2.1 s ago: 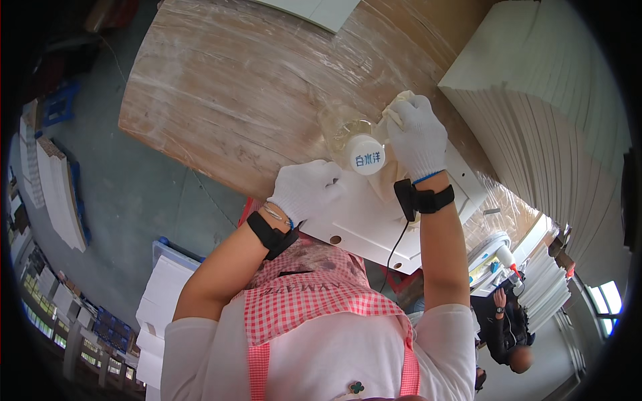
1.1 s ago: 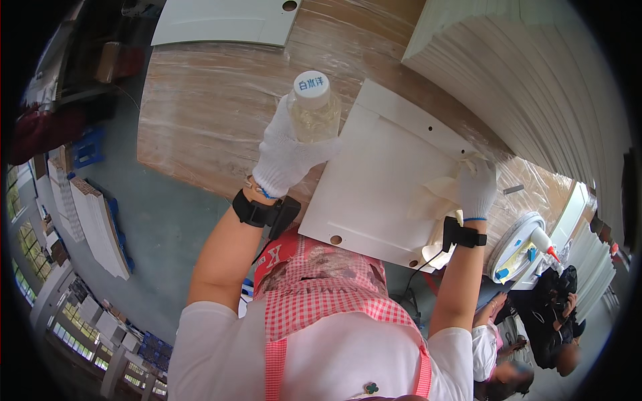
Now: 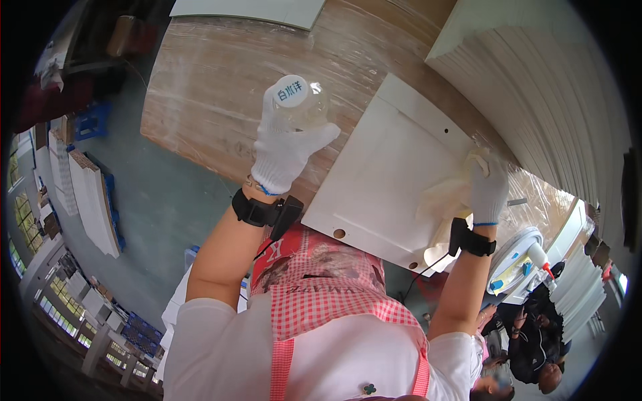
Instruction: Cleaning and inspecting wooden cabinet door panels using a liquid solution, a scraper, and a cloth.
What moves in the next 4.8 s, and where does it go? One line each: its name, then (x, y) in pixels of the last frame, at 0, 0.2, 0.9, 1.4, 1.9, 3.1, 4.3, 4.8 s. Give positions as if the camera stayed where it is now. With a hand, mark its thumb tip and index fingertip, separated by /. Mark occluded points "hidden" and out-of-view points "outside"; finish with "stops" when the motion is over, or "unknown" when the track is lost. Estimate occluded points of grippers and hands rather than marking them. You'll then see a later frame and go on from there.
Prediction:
white cabinet door panel: (396, 175) (396, 175) (393, 189) (392, 185) (392, 182) (397, 185) (412, 190) (416, 192)
cream cloth: (449, 198) (425, 167) (382, 120) (389, 100) (375, 134) (393, 164) (427, 228) (419, 240)
clear plastic bottle with white cap: (301, 103) (305, 112) (304, 121) stops
left hand: (330, 126)/(309, 92) (335, 132)/(301, 85) (327, 195)/(321, 191) (328, 195)/(321, 193) (329, 196)/(322, 195) (328, 195)/(321, 190) (315, 188)/(306, 185) (313, 186)/(305, 185)
right hand: (475, 164)/(477, 155) (441, 121)/(447, 109) (381, 117)/(384, 110) (393, 103)/(393, 96) (376, 113)/(378, 108) (396, 128)/(398, 121) (454, 213)/(454, 204) (509, 194)/(511, 198)

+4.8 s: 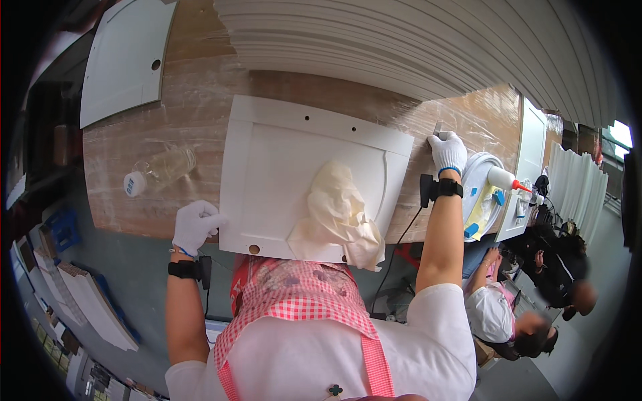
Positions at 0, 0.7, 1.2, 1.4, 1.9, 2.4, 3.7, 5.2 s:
white cabinet door panel: (309, 182) (305, 176) (287, 182) (289, 183) (295, 184) (285, 182) (284, 182) (309, 181)
metal scraper blade: (437, 128) (433, 132) (257, 125) (248, 127) (246, 127) (256, 123) (253, 122) (429, 124)
left hand: (222, 217)/(217, 219) (226, 214)/(220, 215) (233, 219)/(229, 218) (237, 223)/(231, 222) (239, 225)/(233, 224) (235, 220)/(228, 221) (234, 221)/(229, 220) (228, 219)/(222, 220)
right hand: (432, 136)/(439, 139) (433, 140)/(436, 138) (267, 132)/(261, 120) (261, 133)/(252, 122) (260, 135)/(248, 124) (266, 133)/(258, 121) (263, 132)/(256, 120) (427, 132)/(427, 129)

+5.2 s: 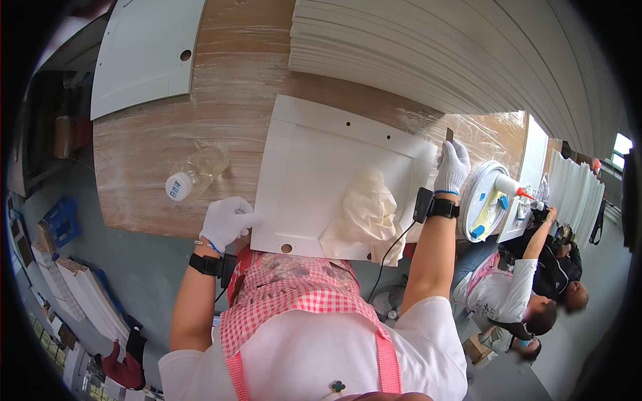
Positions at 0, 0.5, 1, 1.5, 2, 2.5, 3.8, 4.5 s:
white cabinet door panel: (339, 182) (330, 184) (328, 176) (329, 181) (331, 176) (330, 176) (328, 184) (341, 193)
cream cloth: (366, 216) (366, 216) (363, 221) (339, 217) (273, 174) (285, 148) (339, 243) (376, 271)
metal scraper blade: (449, 135) (453, 158) stops
left hand: (258, 218)/(250, 219) (248, 212)/(241, 213) (244, 207)/(239, 209) (247, 214)/(242, 214) (263, 223)/(259, 220) (267, 226)/(259, 224) (260, 220)/(252, 222) (265, 216)/(256, 216)
right hand: (446, 142)/(446, 139) (417, 166)/(431, 150) (349, 211)/(358, 188) (346, 195)/(343, 177) (276, 167)/(269, 145) (292, 117)/(290, 100) (354, 234)/(348, 222) (401, 273)/(407, 266)

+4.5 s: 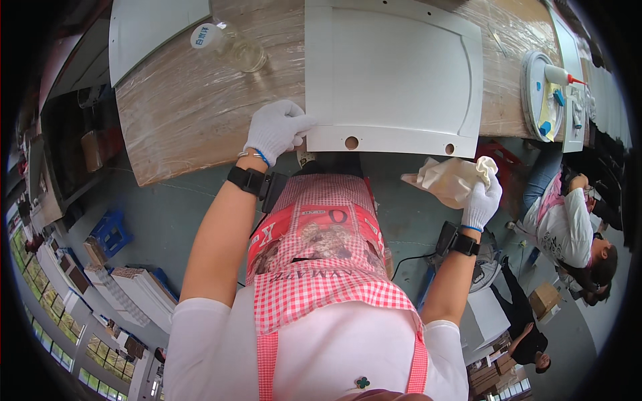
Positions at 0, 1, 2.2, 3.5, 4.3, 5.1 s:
white cabinet door panel: (393, 75) (366, 81) (347, 89) (387, 72) (398, 91) (399, 91)
cream cloth: (453, 180) (495, 51) (507, 71) stops
blue sanding block: (545, 128) (545, 128) (547, 124) (468, 145) (386, 168) (385, 170)
left hand: (313, 119)/(304, 125) (283, 126)/(276, 132) (269, 132)/(265, 138) (303, 144)/(324, 148) (350, 149)/(361, 156) (352, 150)/(362, 158)
right hand: (480, 178)/(485, 169) (487, 84)/(492, 67) (544, 122)/(550, 119) (469, 162)/(484, 127) (384, 181)/(392, 160) (384, 185)/(384, 163)

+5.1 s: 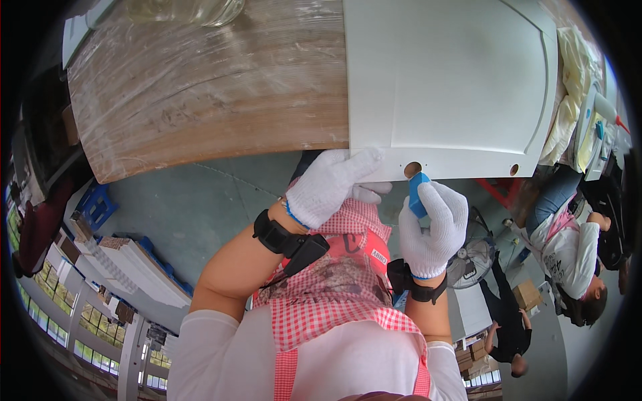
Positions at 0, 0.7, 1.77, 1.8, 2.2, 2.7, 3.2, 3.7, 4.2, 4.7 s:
white cabinet door panel: (453, 78) (453, 75) (455, 74) (456, 72) (437, 65) (385, 64) (369, 64) (456, 73) (497, 97) (499, 100)
blue sanding block: (418, 193) (409, 190) (404, 193) (403, 192) (565, 212) (589, 153) (583, 143) (597, 186) (479, 231) (475, 223)
left hand: (373, 151)/(384, 159) (372, 150)/(385, 155) (365, 149)/(381, 154) (364, 149)/(381, 153) (338, 138)/(352, 138) (297, 146)/(308, 143) (289, 156)/(297, 146) (340, 159)/(362, 146) (419, 196)/(419, 170) (420, 197)/(428, 174)
right hand: (409, 205)/(420, 183) (402, 205)/(410, 185) (402, 208)/(412, 189) (396, 209)/(403, 190) (566, 215)/(574, 213) (589, 151)/(595, 152) (583, 140)/(588, 142) (598, 198)/(602, 180) (466, 237)/(497, 223) (463, 231)/(488, 216)

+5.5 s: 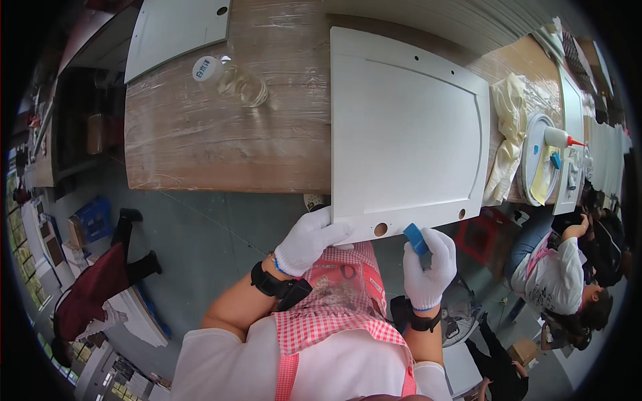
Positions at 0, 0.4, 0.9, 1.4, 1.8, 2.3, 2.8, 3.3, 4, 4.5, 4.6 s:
white cabinet door panel: (411, 135) (407, 141) (398, 147) (398, 147) (395, 146) (398, 147) (395, 163) (393, 161) (212, 166) (103, 56) (133, 35)
blue sanding block: (415, 239) (500, 176) (348, 99) (351, 102) (343, 105) (333, 104) (461, 115) (538, 187) (543, 191) stops
left hand: (349, 225)/(359, 212) (352, 226)/(354, 215) (358, 225)/(363, 224) (356, 226)/(361, 224) (352, 227)/(357, 225) (350, 225)/(355, 226) (333, 218)/(341, 211) (329, 225)/(330, 209) (148, 318)/(153, 274) (110, 124)/(121, 104) (139, 88)/(148, 74)
right hand: (411, 249)/(423, 233) (496, 192)/(518, 170) (363, 112)/(355, 91) (364, 115)/(354, 97) (361, 123)/(350, 100) (351, 121)/(339, 98) (453, 127)/(465, 108) (532, 187)/(538, 185) (516, 135)/(513, 127) (426, 67)/(421, 56) (386, 63)/(385, 53)

